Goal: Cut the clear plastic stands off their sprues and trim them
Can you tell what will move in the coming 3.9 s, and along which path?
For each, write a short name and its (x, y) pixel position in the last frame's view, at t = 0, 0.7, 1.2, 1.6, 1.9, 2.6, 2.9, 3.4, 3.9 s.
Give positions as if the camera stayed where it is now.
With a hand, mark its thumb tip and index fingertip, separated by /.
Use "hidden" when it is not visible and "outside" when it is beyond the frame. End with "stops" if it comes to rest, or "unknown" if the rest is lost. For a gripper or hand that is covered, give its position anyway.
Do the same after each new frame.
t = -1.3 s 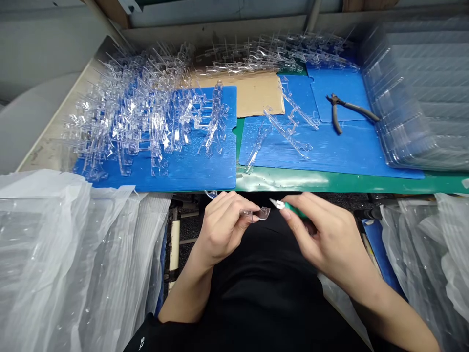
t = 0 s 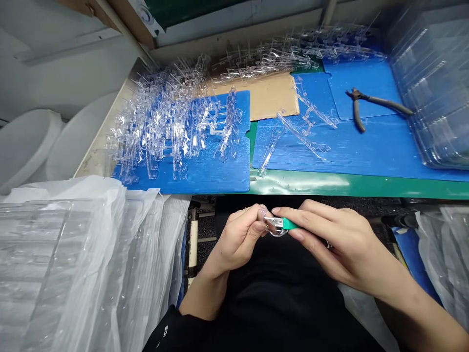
green utility knife: (287, 224) (290, 213) (300, 201) (287, 201) (293, 189) (308, 197) (306, 188) (300, 206) (301, 225)
clear plastic stand: (267, 221) (270, 218) (277, 223) (273, 224) (248, 204) (268, 208) (266, 210) (238, 208) (239, 214)
left hand: (263, 224)/(269, 234) (265, 221)/(274, 230) (272, 226)/(278, 236) (267, 227)/(276, 237) (242, 199)/(255, 192) (271, 210)/(267, 185) (271, 218)/(273, 203) (260, 216)/(260, 212) (267, 233)/(260, 226)
right hand: (294, 231)/(274, 213) (295, 218)/(279, 204) (276, 213)/(281, 208) (270, 210)/(279, 215) (275, 193)/(281, 197) (277, 211)/(285, 212) (276, 199)/(296, 208) (286, 212)/(283, 208) (283, 234)/(282, 220)

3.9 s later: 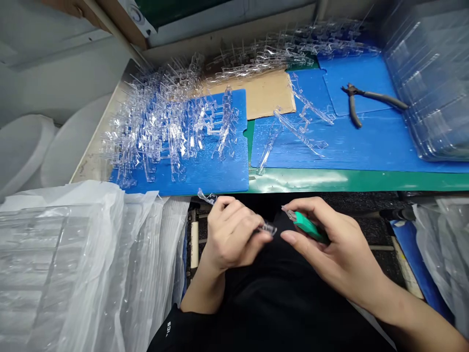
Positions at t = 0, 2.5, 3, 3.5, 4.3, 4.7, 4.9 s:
green utility knife: (303, 222) (327, 165) (335, 179) (281, 204) (279, 232) (289, 213) (296, 217)
clear plastic stand: (265, 153) (265, 153) (256, 142) (241, 217) (239, 223) (243, 226) (247, 227)
right hand: (285, 232)/(283, 218) (320, 172)/(314, 169) (331, 182)/(318, 181) (278, 211)/(267, 202) (281, 238)/(269, 225) (289, 220)/(279, 211) (281, 219)/(277, 211)

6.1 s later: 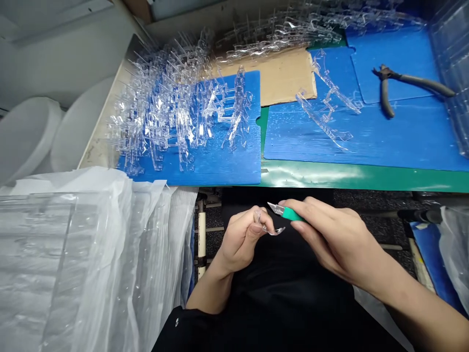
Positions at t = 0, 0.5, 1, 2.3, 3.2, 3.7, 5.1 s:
green utility knife: (289, 213) (295, 229) (298, 232) (302, 200) (303, 199) (319, 195) (307, 235)
clear plastic stand: (264, 221) (274, 228) (278, 230) (286, 235) (287, 231) (241, 201) (259, 217)
left hand: (257, 225)/(273, 233) (269, 232)/(277, 241) (274, 233)/(280, 240) (278, 237)/(282, 249) (277, 232)/(282, 244) (214, 189)/(211, 178) (274, 228)/(271, 225)
right hand: (295, 225)/(280, 208) (307, 236)/(286, 217) (309, 240)/(287, 222) (278, 234)/(285, 226) (278, 239)/(284, 223) (288, 210)/(285, 206) (306, 242)/(300, 236)

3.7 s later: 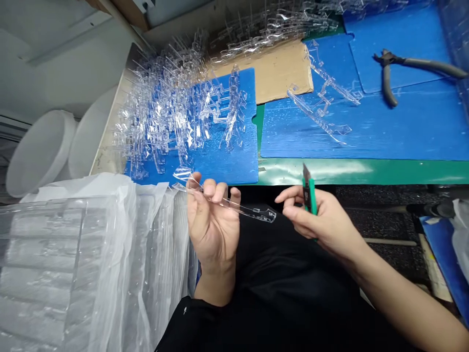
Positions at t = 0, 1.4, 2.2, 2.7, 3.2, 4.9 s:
green utility knife: (310, 193) (299, 233) (308, 212) (310, 215) (427, 263) hidden
clear plastic stand: (227, 202) (248, 216) (255, 219) (264, 225) (376, 296) hidden
left hand: (203, 191)/(201, 181) (263, 227)/(263, 224) (270, 232)/(268, 228) (288, 249)/(280, 248) outside unknown
right hand: (279, 208)/(278, 204) (296, 240)/(292, 234) (308, 219)/(304, 215) (295, 223)/(311, 227) (398, 270)/(405, 258) unknown

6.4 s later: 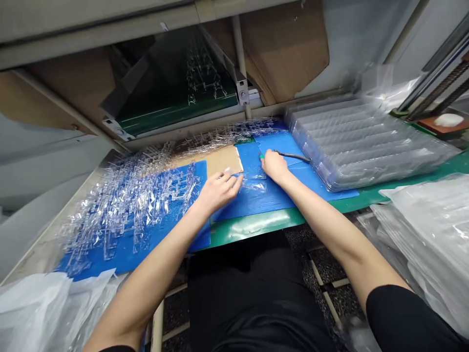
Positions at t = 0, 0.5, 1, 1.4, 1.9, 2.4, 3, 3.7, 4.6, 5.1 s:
grey-handled cutting pliers: (292, 156) (280, 161) (286, 166) (289, 203) (249, 262) (243, 271) (238, 259) (238, 241) (275, 256) (262, 236)
clear plastic stand: (245, 183) (192, 191) (221, 217) (223, 221) (224, 228) (218, 236) (223, 235) (228, 224) (233, 222) (233, 222)
clear plastic stand: (254, 176) (236, 187) (250, 218) (252, 222) (248, 221) (248, 222) (252, 221) (256, 210) (266, 198) (236, 196)
clear plastic sprue: hidden (218, 196) (235, 215) (238, 219) (237, 225) (233, 230) (236, 229) (239, 214) (249, 197) (256, 195)
left hand: (236, 181)/(242, 181) (198, 188)/(199, 191) (213, 197)/(211, 192) (230, 210)/(222, 218) (227, 216)/(225, 230) (217, 228)/(219, 240) (220, 226)/(222, 239) (225, 211)/(227, 225) (259, 192)/(265, 190) (244, 198)/(237, 202)
right hand: (261, 161)/(268, 155) (280, 175)/(291, 161) (286, 173)/(293, 173) (287, 214)/(288, 217) (247, 278)/(255, 288) (242, 290)/(252, 299) (238, 278)/(246, 288) (237, 257)/(249, 268) (273, 276)/(272, 288) (254, 250)/(257, 261)

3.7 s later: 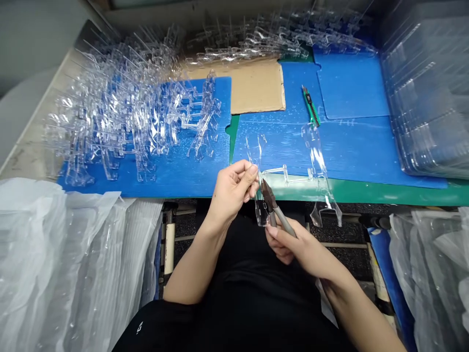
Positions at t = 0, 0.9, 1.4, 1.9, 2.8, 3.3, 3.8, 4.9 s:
green utility knife: (311, 107) (311, 107) (311, 107) (311, 107) (311, 107) (311, 107) (311, 107) (352, 111)
grey-handled cutting pliers: (276, 211) (333, 254) (304, 212) (294, 215) (315, 182) (343, 215) (381, 160) (356, 96)
clear plastic stand: (320, 176) (321, 159) (293, 145) (290, 177) (297, 161) (287, 160) (287, 160) hidden
clear plastic sprue: (285, 174) (296, 150) (330, 151) (322, 184) (319, 149) (319, 136) hidden hidden
left hand: (260, 163)/(256, 181) (306, 146)/(319, 146) (298, 151)/(280, 155) (291, 182)/(278, 184) (307, 155)/(288, 161) (312, 147)/(313, 129) unknown
right hand: (264, 225)/(275, 237) (322, 272)/(309, 275) (288, 223)/(284, 231) (283, 227)/(286, 239) (308, 187)/(299, 204) (333, 215)/(321, 229) (356, 157)/(355, 160) (340, 109)/(339, 112)

